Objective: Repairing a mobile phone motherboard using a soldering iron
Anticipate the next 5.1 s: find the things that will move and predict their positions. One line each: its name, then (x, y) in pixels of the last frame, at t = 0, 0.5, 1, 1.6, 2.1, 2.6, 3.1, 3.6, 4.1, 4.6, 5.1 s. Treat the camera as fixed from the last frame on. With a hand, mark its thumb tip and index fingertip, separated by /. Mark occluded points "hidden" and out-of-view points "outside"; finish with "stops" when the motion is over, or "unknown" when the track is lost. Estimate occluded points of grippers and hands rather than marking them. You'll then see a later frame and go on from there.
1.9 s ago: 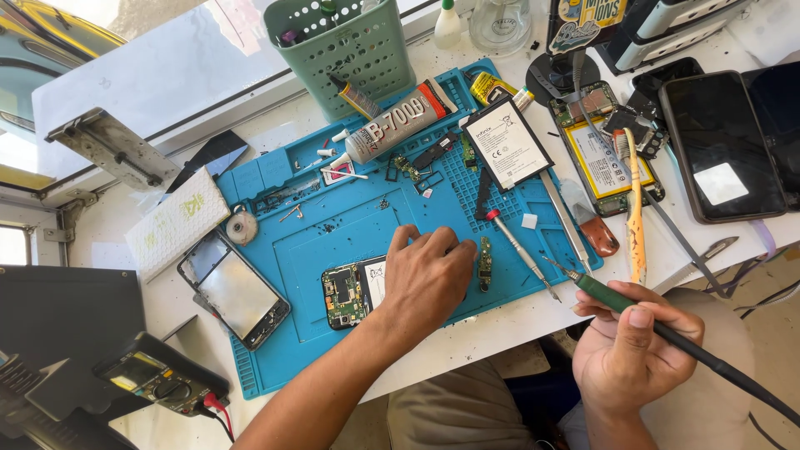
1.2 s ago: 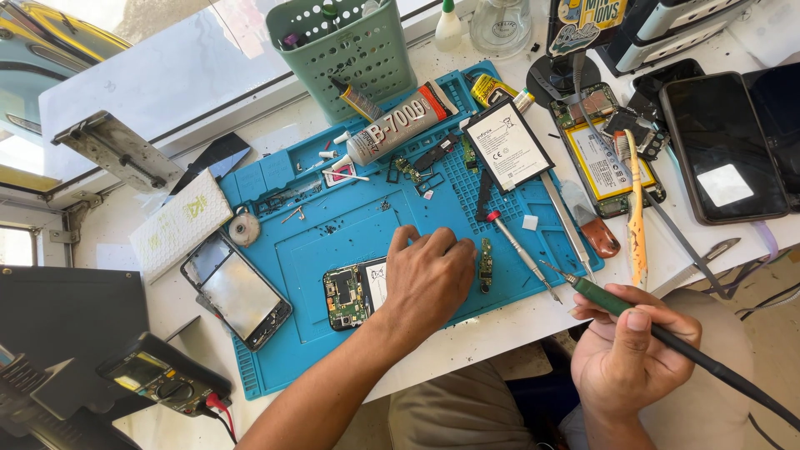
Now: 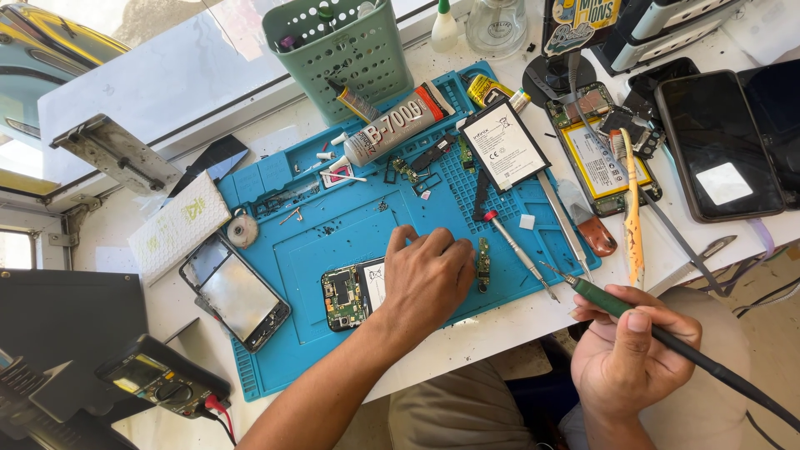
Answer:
green-handled soldering iron: (616, 306) (618, 307) (619, 309) (622, 310) (624, 311) (625, 312) (626, 314) (630, 319) (638, 316) stops
left hand: (474, 248)/(465, 257) (474, 249)/(464, 256) (475, 249)/(464, 263) (477, 250)/(465, 258) (475, 248)/(462, 265) (477, 250)/(465, 263) (478, 251)/(467, 258) (479, 254)/(471, 257) (468, 245)/(474, 247) stops
right hand: (639, 311)/(644, 309) (642, 312)/(646, 311) (644, 313)/(647, 312) (646, 316)/(649, 315) (649, 315)/(654, 316) (650, 317)/(653, 315) (648, 318)/(652, 317) (653, 323)/(656, 321) (660, 321)/(665, 321) stops

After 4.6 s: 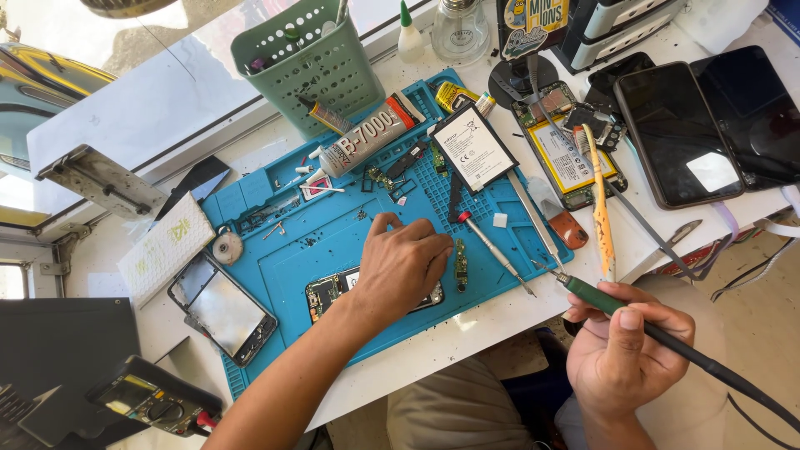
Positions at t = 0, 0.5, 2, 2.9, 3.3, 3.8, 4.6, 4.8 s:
green-handled soldering iron: (610, 305) (609, 305) (616, 308) (619, 309) (621, 310) (629, 307) (587, 338) (589, 343)
left hand: (451, 246)/(451, 246) (450, 247)/(451, 246) (454, 245)/(450, 251) (455, 248)/(455, 250) (456, 249)/(456, 248) (465, 261)/(462, 265) (519, 411)/(535, 412) (526, 417)/(540, 415)
right hand: (628, 308)/(637, 308) (628, 307)/(637, 307) (634, 311)/(642, 311) (639, 312)/(645, 312) (641, 313)/(645, 313) (634, 323)/(660, 308) (564, 423)/(551, 390) (567, 423)/(555, 403)

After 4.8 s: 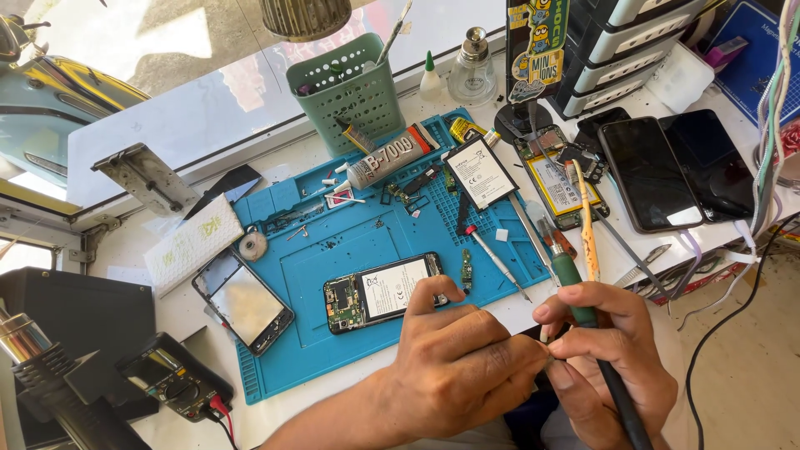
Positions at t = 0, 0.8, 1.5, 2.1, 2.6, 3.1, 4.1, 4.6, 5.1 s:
green-handled soldering iron: (580, 304) (598, 297) (635, 280) (601, 265) (594, 265) (594, 267) (596, 272) stops
small spool of copper jumper wire: hidden hidden (435, 293) (417, 256) stops
left hand: (534, 349)/(544, 349) (531, 336)/(540, 354) (486, 277)/(487, 285) (471, 241)/(466, 243) (471, 240)/(465, 243) (474, 244)/(467, 246) (471, 249)/(467, 252) stops
right hand: (563, 365)/(554, 353) (582, 368)/(594, 320) (652, 305)/(677, 273) (612, 284)/(629, 255) (605, 285)/(619, 255) (605, 288)/(619, 256) (609, 294)/(622, 263) stops

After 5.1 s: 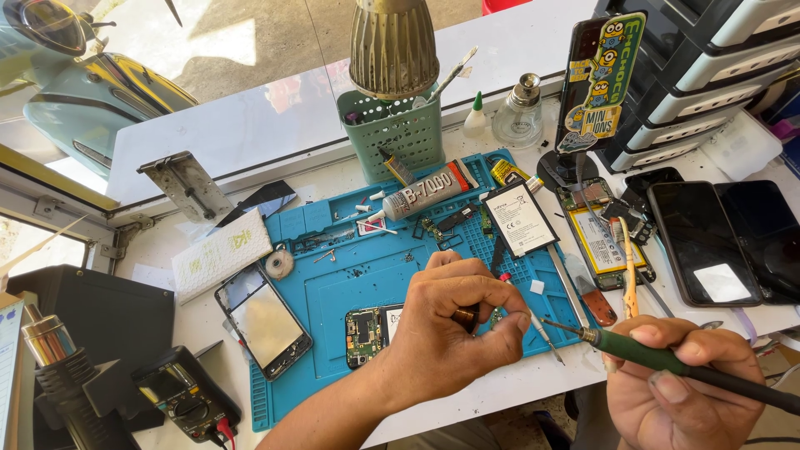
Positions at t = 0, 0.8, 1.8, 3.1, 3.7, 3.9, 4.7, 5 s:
green-handled soldering iron: (656, 359) (658, 362) (652, 373) (636, 373) stops
right hand: (665, 385)/(687, 355) (668, 387)/(689, 359) (662, 401)/(683, 415) (710, 432)/(675, 448) (696, 431)/(675, 447) (692, 428)/(678, 446) (700, 425)/(676, 445) (702, 425)/(676, 445)

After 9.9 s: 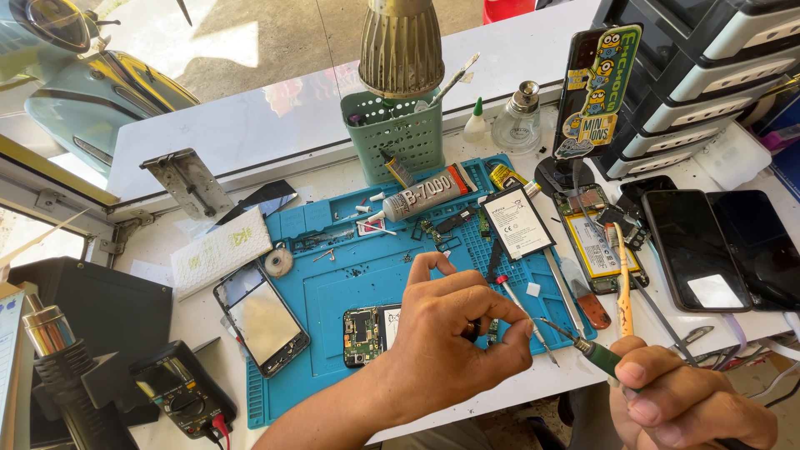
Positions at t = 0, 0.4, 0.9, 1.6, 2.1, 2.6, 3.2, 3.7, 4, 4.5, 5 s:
small spool of copper jumper wire: (470, 330) (471, 331) (472, 332) (469, 331) (470, 331) (472, 332) (472, 333) (473, 342) stops

